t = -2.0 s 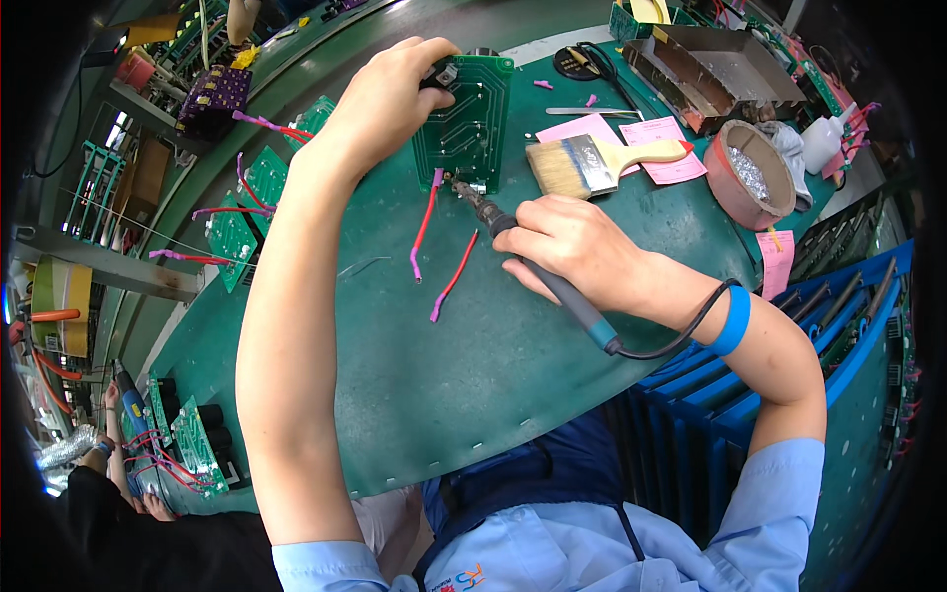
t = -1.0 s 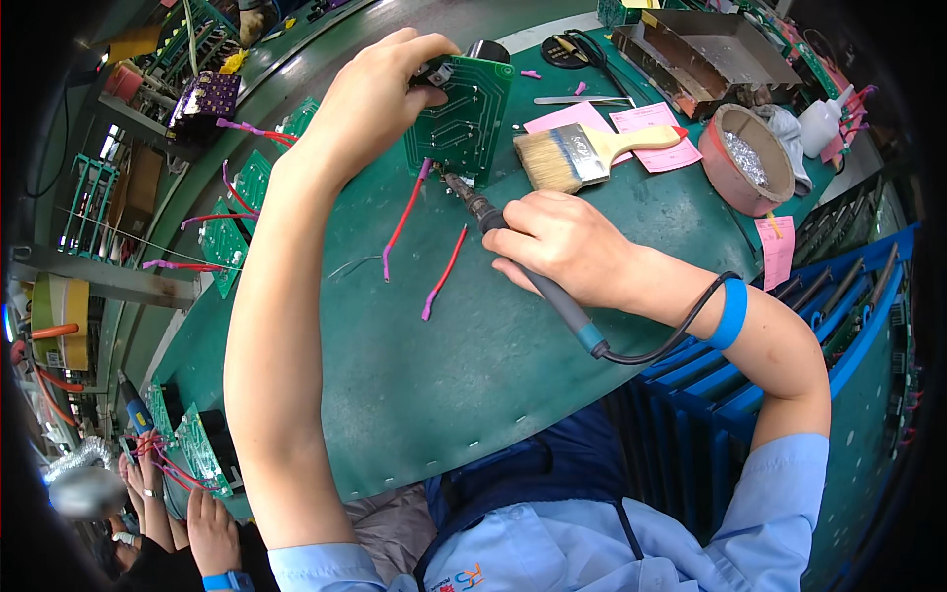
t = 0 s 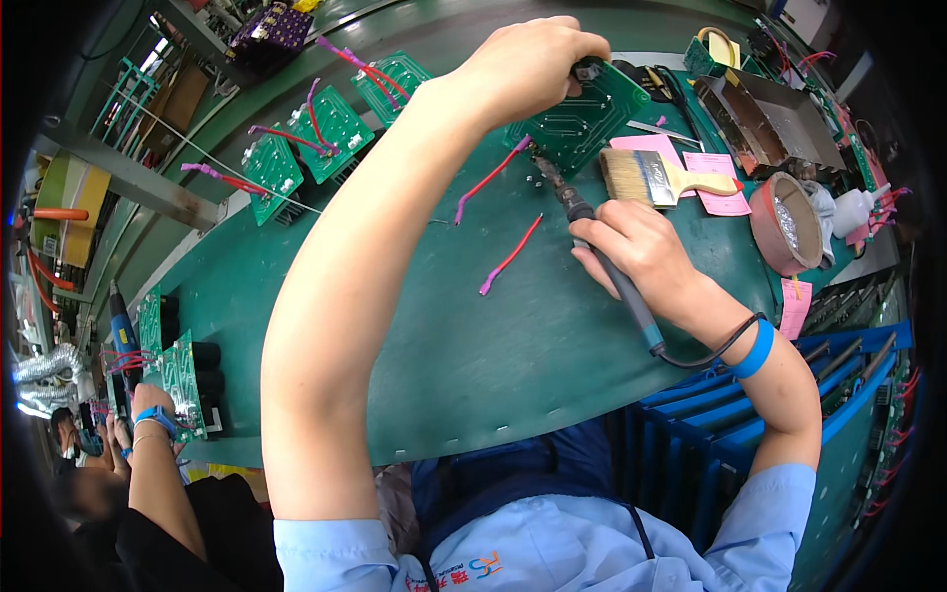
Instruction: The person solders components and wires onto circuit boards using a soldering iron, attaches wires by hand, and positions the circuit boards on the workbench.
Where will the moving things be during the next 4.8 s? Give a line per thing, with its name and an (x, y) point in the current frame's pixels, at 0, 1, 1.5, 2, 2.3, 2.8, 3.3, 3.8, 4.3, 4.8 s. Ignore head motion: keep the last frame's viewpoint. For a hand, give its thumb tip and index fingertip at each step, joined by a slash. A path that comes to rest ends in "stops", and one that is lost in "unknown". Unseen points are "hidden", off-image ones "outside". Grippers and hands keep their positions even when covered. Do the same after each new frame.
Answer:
green circuit board with capacitors and red lead: (577, 118) (565, 110) (558, 114) (542, 125) (539, 133) stops
soldering iron: (599, 249) (593, 248) (590, 248) (588, 261) (586, 268) (680, 340) (803, 303) (854, 195) (791, 167) (801, 163)
left hand: (570, 84)/(594, 56) (550, 72)/(564, 52) (537, 83)/(554, 52) (508, 107)/(521, 80) (497, 123)/(507, 99) (487, 126)/(502, 104) (491, 128)/(501, 105) (494, 127)/(506, 103) (490, 129)/(506, 105) (490, 121)/(507, 101)

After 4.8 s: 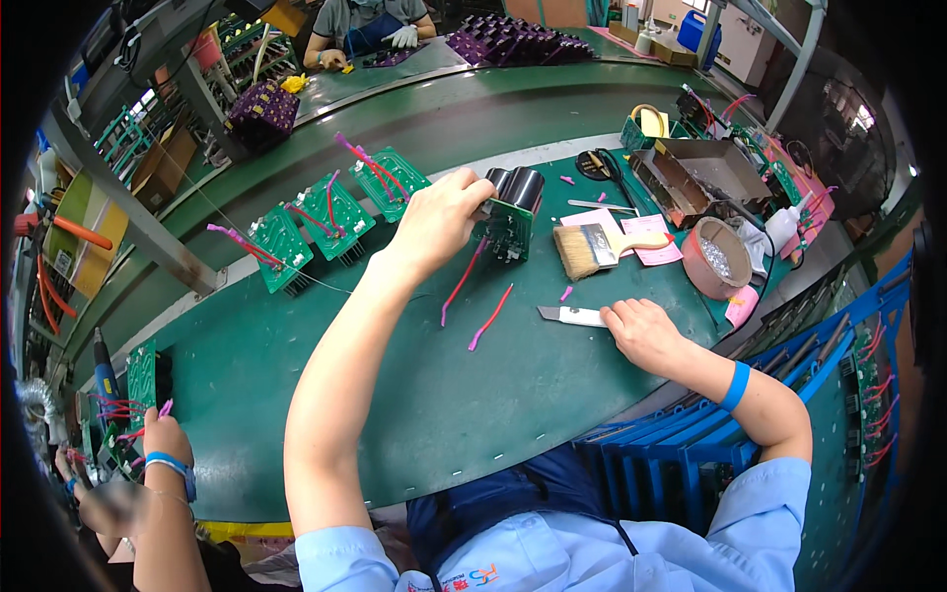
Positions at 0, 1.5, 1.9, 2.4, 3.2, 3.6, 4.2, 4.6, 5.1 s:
green circuit board with capacitors and red lead: (507, 222) (392, 234) (392, 236) (395, 243) (398, 237) (408, 251) (387, 219) (389, 251) (440, 302)
white utility knife: (592, 317) (478, 267) (477, 266) (461, 280) (571, 316) stops
left hand: (471, 212)/(484, 196) (370, 235)/(360, 210) (369, 237)/(359, 211) (360, 237)/(356, 213) (402, 260)/(372, 202) (407, 281)/(384, 204) (389, 229)/(370, 170) (399, 258)/(399, 190) (459, 287)/(469, 265)
right hand: (618, 331)/(609, 316) (487, 281)/(463, 266) (473, 280)/(462, 269) (467, 299)/(468, 288) (471, 352)/(453, 344) (449, 360)/(450, 356) (416, 234)/(416, 219) (405, 253)/(405, 235) (439, 293)/(436, 281)

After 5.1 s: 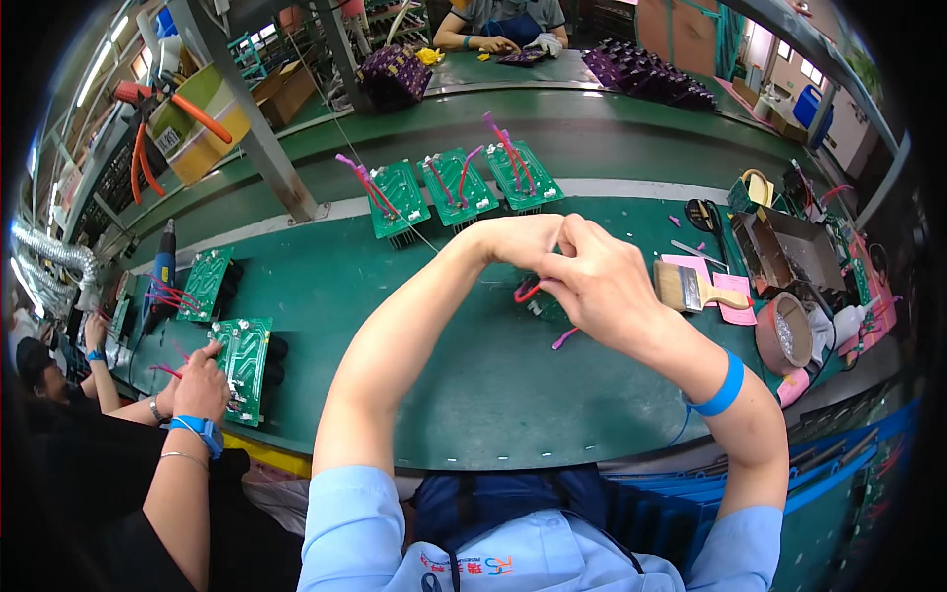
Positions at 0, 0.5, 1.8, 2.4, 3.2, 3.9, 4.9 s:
green circuit board with capacitors and red lead: (547, 293) (584, 290) (562, 296) (557, 287) (502, 268) (412, 282) (455, 280)
thin silver solder wire: (422, 238) (422, 238) (422, 238) (422, 238) (422, 238) (450, 251) (501, 280)
left hand: (566, 285)/(579, 268) (529, 236)/(534, 226) (481, 304)/(489, 295) (475, 293)/(480, 284) (472, 268)/(463, 264) (383, 270)/(363, 283) (439, 257)/(418, 264)
right hand: (552, 283)/(555, 271) (579, 245)/(585, 238) (577, 251)/(558, 240) (554, 223)/(527, 213) (578, 240)/(575, 225) (458, 287)/(456, 285) (525, 282)/(522, 280)

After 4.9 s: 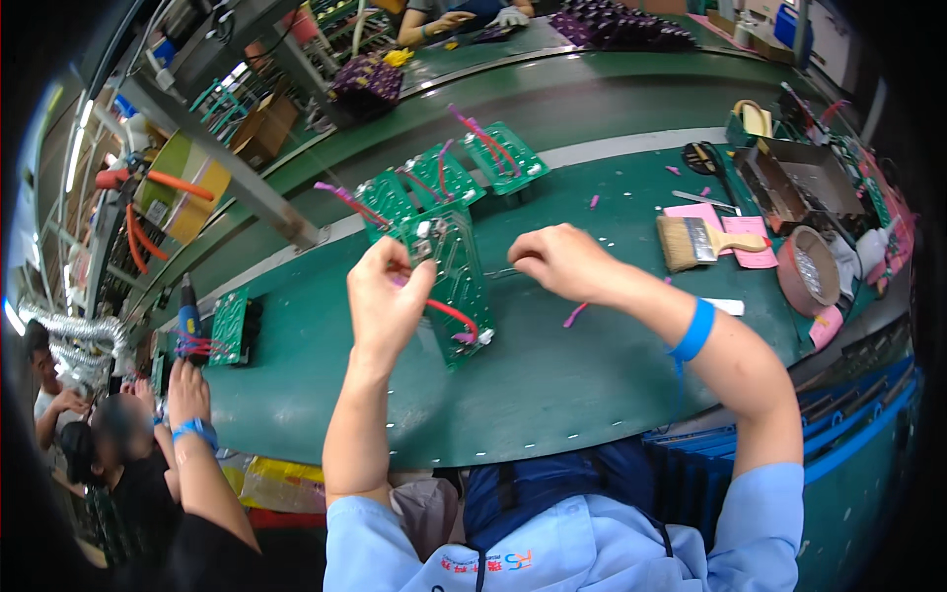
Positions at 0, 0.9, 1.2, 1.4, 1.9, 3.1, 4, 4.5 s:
green circuit board with capacitors and red lead: (448, 281) (474, 243) (486, 259) (491, 263) (497, 260) (587, 195) (590, 212) (590, 212)
soldering iron: (826, 215) (826, 215) (826, 215) (826, 215) (826, 215) (826, 215) (844, 209) (836, 212)
thin silver solder wire: (496, 271) hidden hidden hidden hidden (483, 274) (483, 274) (461, 275)
left hand: (427, 262)/(408, 273) (427, 242)/(421, 253) (445, 264)/(445, 269) (454, 268)/(455, 275) (464, 259)/(462, 269) (555, 171)/(553, 172) (505, 229)/(505, 224) (535, 299)/(532, 296)
right hand: (523, 266)/(521, 264) (567, 269)/(563, 275) (566, 257)/(562, 268) (566, 259)/(562, 268) (567, 260)/(564, 271) (789, 276)/(786, 280) (863, 214)/(858, 219) (859, 201)/(844, 189)

